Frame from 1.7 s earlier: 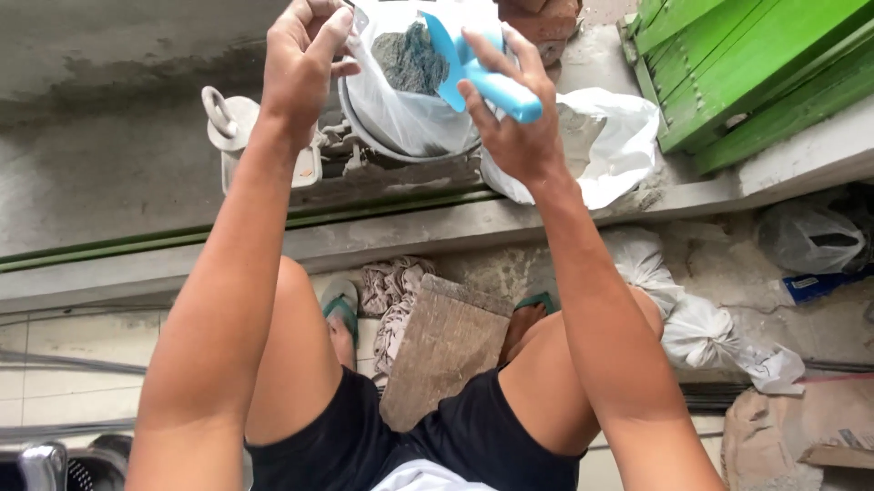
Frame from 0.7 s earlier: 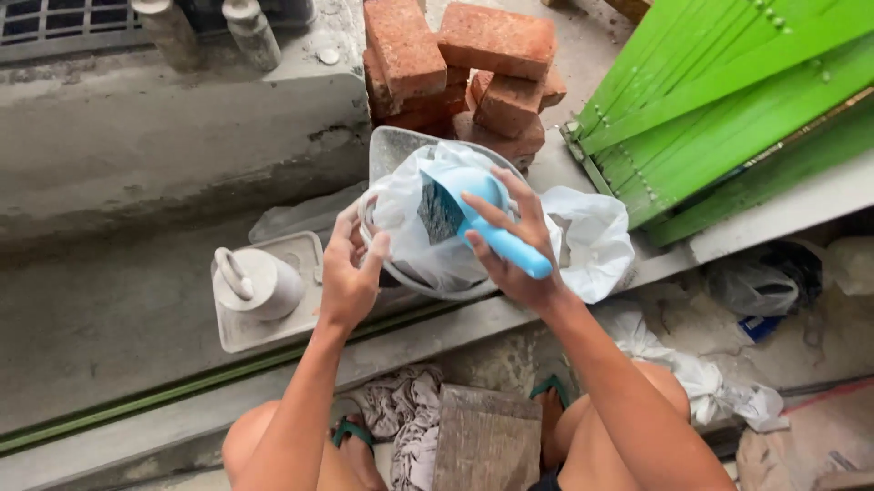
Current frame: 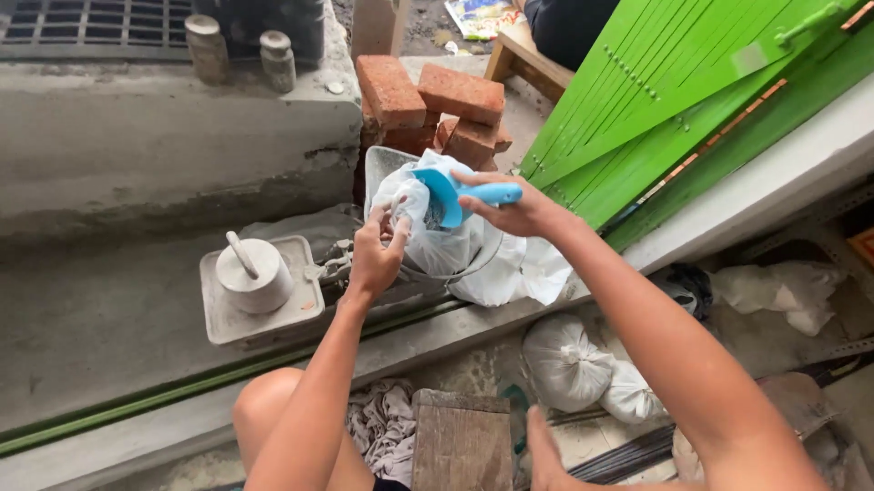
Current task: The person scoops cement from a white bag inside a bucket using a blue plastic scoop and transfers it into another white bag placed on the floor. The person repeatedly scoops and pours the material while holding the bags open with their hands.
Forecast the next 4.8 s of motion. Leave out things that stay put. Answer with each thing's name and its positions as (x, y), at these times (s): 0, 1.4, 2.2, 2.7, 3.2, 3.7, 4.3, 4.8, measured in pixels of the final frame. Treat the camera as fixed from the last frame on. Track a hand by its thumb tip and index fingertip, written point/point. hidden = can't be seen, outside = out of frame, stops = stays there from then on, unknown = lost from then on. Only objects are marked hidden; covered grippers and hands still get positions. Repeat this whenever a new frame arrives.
blue plastic scoop: (451, 198) (482, 178) (484, 210) (482, 212) (476, 204) (477, 181) (473, 188) (459, 202)
translucent white bag of cement: (426, 221) (424, 206) (415, 227) (424, 222) (438, 214) (434, 210) (444, 203) (440, 204)
left hand: (407, 218)/(402, 195) (384, 182)/(384, 192) (412, 160)/(445, 155) (475, 160)/(484, 164) (442, 197)/(404, 164) (406, 194)/(409, 204) (426, 204)/(424, 193) (423, 202)/(426, 193)
right hand: (457, 202)/(450, 174) (495, 196)/(491, 161) (489, 256)/(484, 219) (486, 261)/(478, 223) (479, 242)/(472, 206) (479, 192)/(469, 164) (497, 193)/(487, 173) (478, 214)/(505, 211)

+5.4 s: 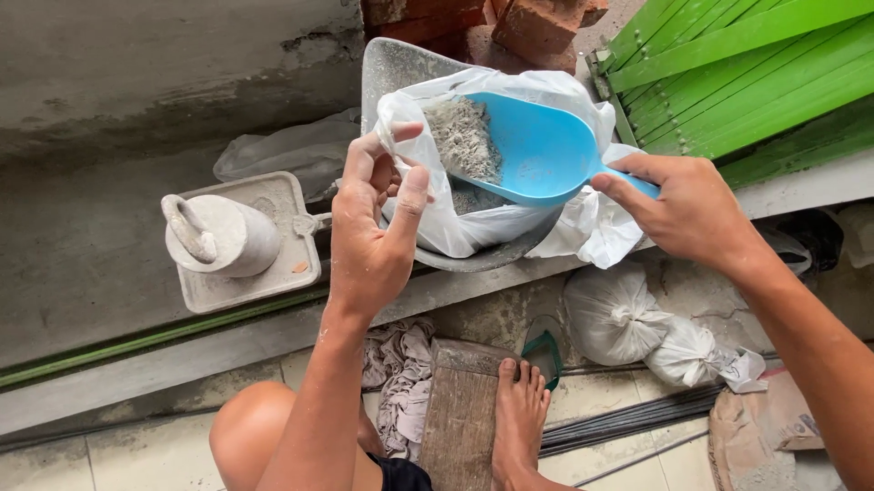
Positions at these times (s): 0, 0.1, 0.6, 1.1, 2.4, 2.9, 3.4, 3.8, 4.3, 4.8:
blue plastic scoop: (535, 150) (539, 147) (547, 122) (562, 162) (627, 205) (753, 176) (557, 143) (510, 148) (501, 162) (580, 170)
translucent white bag of cement: (471, 166) (474, 162) (470, 148) (469, 167) (480, 155) (480, 155) (449, 158) (473, 151) (478, 147) (474, 155)
opaque white plastic bag: (594, 221) (594, 221) (594, 221) (594, 221) (633, 200) (601, 232) stops
left hand: (419, 172)/(417, 131) (421, 169)/(415, 125) (411, 154)/(401, 111) (373, 142)/(416, 149) (597, 295)/(570, 223) (625, 343)/(605, 250) (423, 171)/(414, 173) (426, 179)/(428, 180) (429, 153)/(442, 159) (447, 185)/(408, 116)
right hand: (597, 180)/(594, 181) (606, 179)/(598, 181) (612, 168)/(595, 173) (652, 210)/(635, 199) (651, 253)/(660, 242) (816, 256)/(800, 256) (621, 212)/(633, 132) (543, 183)/(539, 150) (561, 199)/(544, 183) (681, 227)/(651, 196)

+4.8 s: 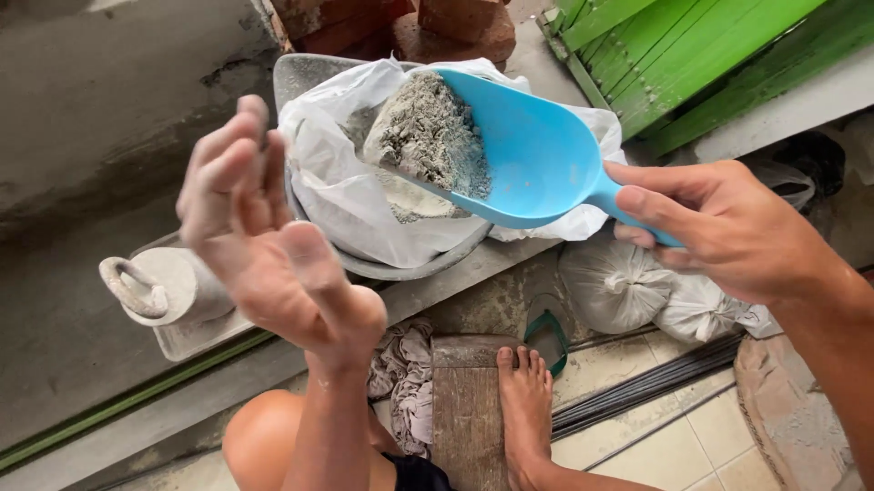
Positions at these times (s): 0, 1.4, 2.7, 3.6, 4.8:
blue plastic scoop: (512, 153) (569, 183) (699, 81) (452, 154) (455, 164)
opaque white plastic bag: (574, 211) (557, 164) (561, 204) stops
left hand: (290, 225)/(238, 158) (538, 233)/(517, 199) (533, 274)/(527, 243) (313, 212)/(326, 209) (290, 186)/(322, 182)
right hand: (622, 196)/(594, 165) (598, 211)/(594, 189) (772, 162)/(760, 151) (493, 195)/(493, 144) (535, 195)/(515, 180)

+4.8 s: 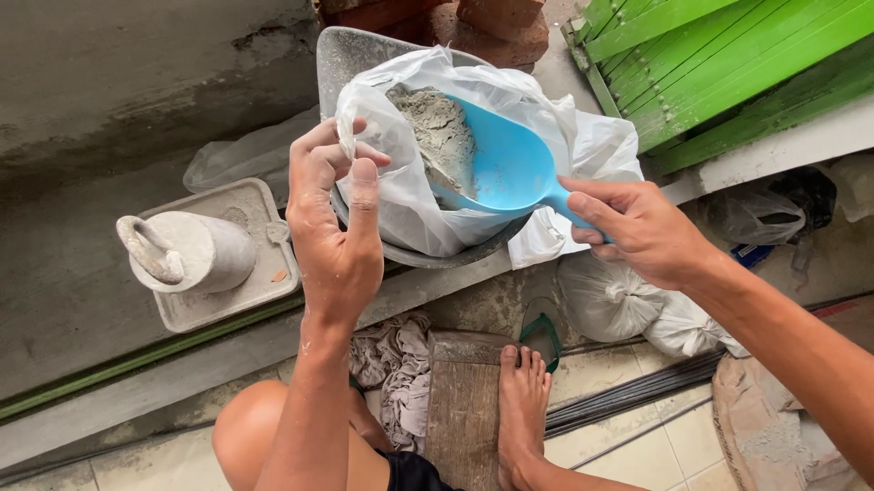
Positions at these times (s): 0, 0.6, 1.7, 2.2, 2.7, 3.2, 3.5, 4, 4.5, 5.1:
blue plastic scoop: (492, 161) (558, 153) (706, 191) (656, 215) (607, 223) (587, 159) (582, 178) (596, 188) (621, 175) (627, 178)
opaque white plastic bag: (587, 177) (587, 177) (587, 177) (543, 179) (545, 176) (547, 182) (546, 185) (553, 195) (600, 191) (623, 193)
left hand: (361, 163)/(385, 163) (394, 195)/(378, 154) (631, 228)/(630, 213) (545, 219)/(527, 196) (529, 193)/(526, 148) (544, 266)/(535, 224) (504, 283)/(507, 267) (530, 285)/(501, 247) (587, 256)/(586, 204) (612, 272)/(612, 217)
right hand: (571, 200)/(547, 183) (650, 220)/(621, 186) (756, 279)/(743, 253) (689, 266)/(687, 250) (643, 259)/(640, 239) (611, 208)/(610, 179) (595, 204)/(613, 182) (630, 193)/(625, 199) (691, 171)/(679, 180) (688, 172)/(697, 189)

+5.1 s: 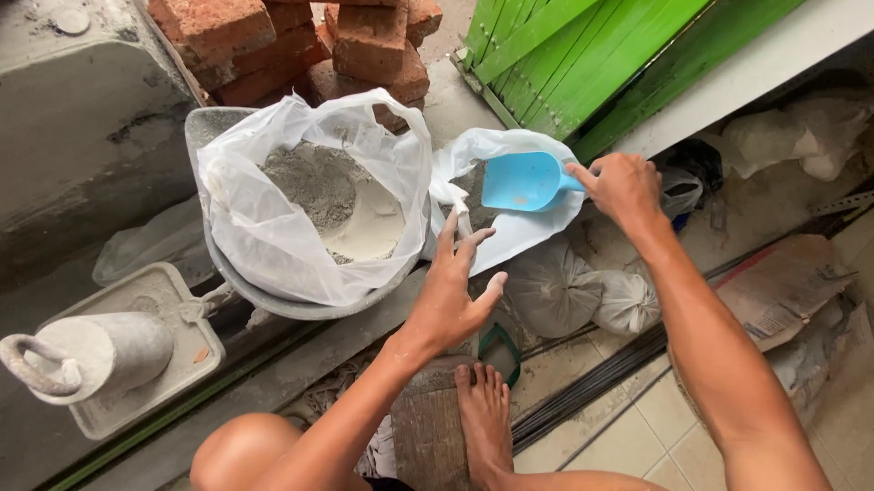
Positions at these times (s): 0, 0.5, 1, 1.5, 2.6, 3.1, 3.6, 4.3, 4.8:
blue plastic scoop: (524, 181) (567, 109) (386, 174) (363, 190) (357, 199) (446, 154) (602, 121) (516, 195) (502, 170)
translucent white bag of cement: (321, 198) (321, 198) (298, 223) (304, 216) (304, 209) (339, 207) stops
opaque white plastic bag: (503, 198) (503, 198) (503, 198) (503, 198) (503, 198) (503, 198) (503, 198) (476, 193) (485, 203)
left hand: (503, 276)/(494, 226) (344, 214)/(226, 160) (262, 270)/(253, 262) (256, 298)/(257, 279) (237, 252)/(201, 235) (298, 171)/(240, 112) (553, 203)/(555, 175) (471, 252)/(457, 238) (466, 244)/(472, 213)
right hand: (572, 166)/(587, 179) (677, 125)/(684, 168) (482, 190)/(521, 164) (414, 234)/(404, 192) (436, 230)/(419, 213) (561, 213)/(533, 180) (670, 183)/(657, 156) (565, 214)/(558, 199) (544, 210)/(534, 185)

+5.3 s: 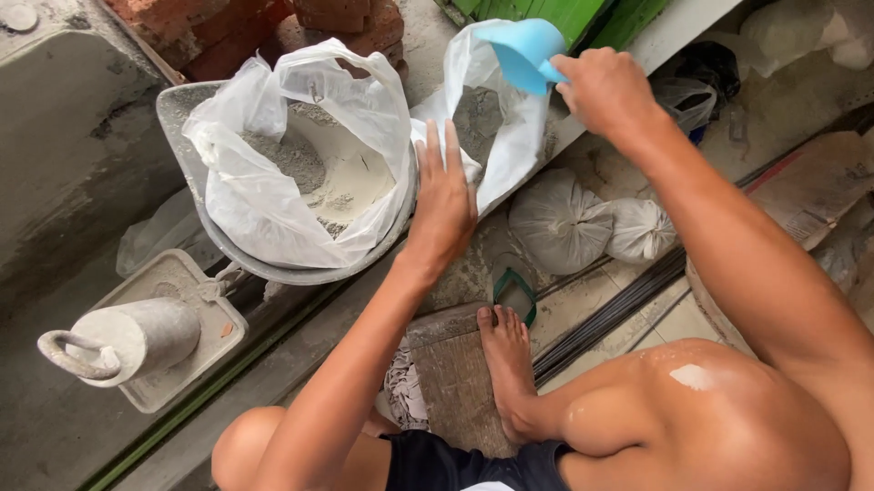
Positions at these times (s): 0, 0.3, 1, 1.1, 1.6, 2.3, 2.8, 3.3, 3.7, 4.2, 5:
blue plastic scoop: (526, 52) (530, 60) (342, 139) (349, 134) (319, 135) (336, 156) (320, 174) (359, 165) (376, 148) (354, 153) (555, 43)
translucent white bag of cement: (307, 161) (307, 161) (269, 180) (291, 182) (279, 178) (284, 171) (296, 169) (269, 188) (285, 188) (261, 190) (265, 191)
opaque white plastic bag: (485, 120) (459, 108) stops
left hand: (457, 186)/(447, 129) (462, 210)/(452, 159) (203, 204)/(210, 205) (197, 209)/(209, 209) (198, 221)/(169, 166) (221, 221)/(190, 162) (255, 201)/(224, 143) (144, 178)/(149, 148) (128, 173)/(151, 201) (122, 170)/(142, 186) (448, 178)/(429, 128)
right hand: (563, 87)/(557, 60) (614, 48)/(611, 41) (409, 160)/(421, 146) (438, 143)/(438, 146) (421, 160)/(393, 153) (399, 174)/(382, 167) (376, 183)/(362, 175) (436, 167)/(420, 157) (476, 155)/(451, 145) (478, 177)/(444, 158) (667, 112)/(635, 86)

